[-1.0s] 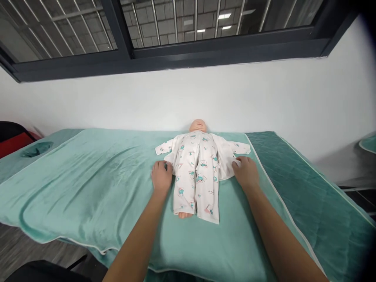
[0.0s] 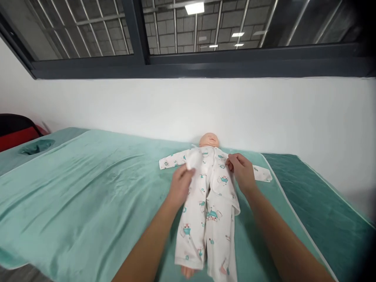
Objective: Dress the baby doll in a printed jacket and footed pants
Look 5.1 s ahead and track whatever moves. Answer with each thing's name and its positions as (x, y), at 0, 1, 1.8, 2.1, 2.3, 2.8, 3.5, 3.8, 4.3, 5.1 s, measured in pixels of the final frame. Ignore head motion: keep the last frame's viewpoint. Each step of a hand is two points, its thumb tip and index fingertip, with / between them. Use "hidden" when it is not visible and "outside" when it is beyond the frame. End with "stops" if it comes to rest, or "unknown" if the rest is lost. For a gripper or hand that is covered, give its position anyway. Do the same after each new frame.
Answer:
left hand: (195, 170)/(196, 175) (208, 145)/(208, 149) (211, 145)/(211, 147) (211, 145)/(211, 147) (212, 144)/(211, 145) (210, 149)/(211, 144) (205, 157)/(208, 152) (203, 161)/(207, 156) (208, 159)/(210, 157) (207, 158)/(208, 160)
right hand: (231, 155)/(230, 164) (216, 142)/(214, 146) (215, 145)/(214, 149) (213, 147)/(212, 148) (212, 148)/(211, 148) (211, 151)/(211, 146) (213, 158)/(209, 151) (214, 158)/(212, 151) (210, 162)/(214, 163) (214, 158)/(212, 160)

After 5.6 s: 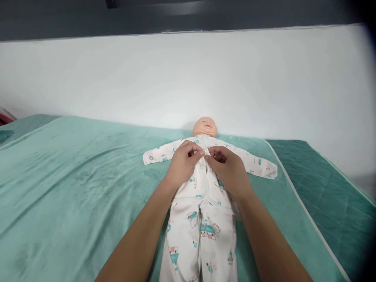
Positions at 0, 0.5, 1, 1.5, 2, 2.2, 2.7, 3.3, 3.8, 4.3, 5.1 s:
left hand: (203, 152)/(204, 155) (204, 150)/(205, 159) (201, 154)/(205, 160) (200, 153)/(204, 159) (201, 152)/(204, 151) (197, 158)/(201, 160) (205, 173)/(205, 172) (204, 170)/(204, 173) (205, 170)/(205, 175) (207, 171)/(205, 177) (210, 172)/(206, 177)
right hand: (207, 156)/(207, 153) (205, 159)/(205, 153) (204, 161)/(202, 155) (205, 159)/(201, 152) (208, 162)/(204, 150) (206, 170)/(208, 163) (210, 176)/(215, 181) (208, 173)/(213, 181) (215, 170)/(216, 173) (212, 171)/(212, 173) (205, 179)/(207, 172)

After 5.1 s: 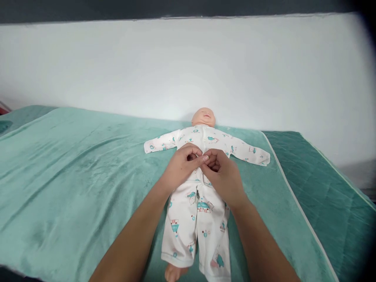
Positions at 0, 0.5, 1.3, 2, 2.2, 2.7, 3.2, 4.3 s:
left hand: (207, 156)/(203, 160) (198, 157)/(200, 159) (158, 154)/(157, 140) (138, 146)/(145, 134) (136, 145)/(143, 132) (138, 151)/(146, 141) (140, 158)/(133, 142) (165, 276)/(157, 275)
right hand: (202, 162)/(204, 157) (202, 162)/(202, 159) (230, 153)/(231, 142) (246, 161)/(257, 150) (247, 160)/(257, 150) (248, 161)/(259, 150) (240, 167)/(256, 152) (182, 278)/(184, 264)

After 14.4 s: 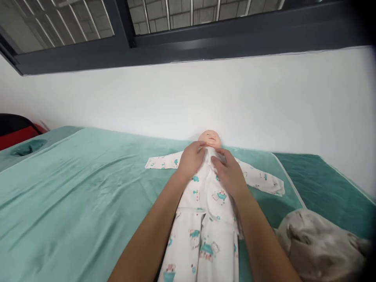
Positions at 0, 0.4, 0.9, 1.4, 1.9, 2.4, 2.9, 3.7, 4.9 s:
left hand: (202, 151)/(207, 148) (204, 151)/(210, 149) (202, 152)/(209, 150) (201, 153)/(210, 150) (202, 151)/(210, 149) (202, 152)/(211, 151) (203, 162)/(209, 159) (200, 173)/(206, 164) (199, 173)/(206, 163)
right hand: (213, 158)/(213, 150) (212, 158)/(208, 152) (211, 159)/(206, 153) (210, 160)/(205, 153) (210, 158)/(209, 151) (209, 158)/(207, 147) (215, 161)/(212, 154) (214, 178)/(209, 168) (213, 175)/(205, 166)

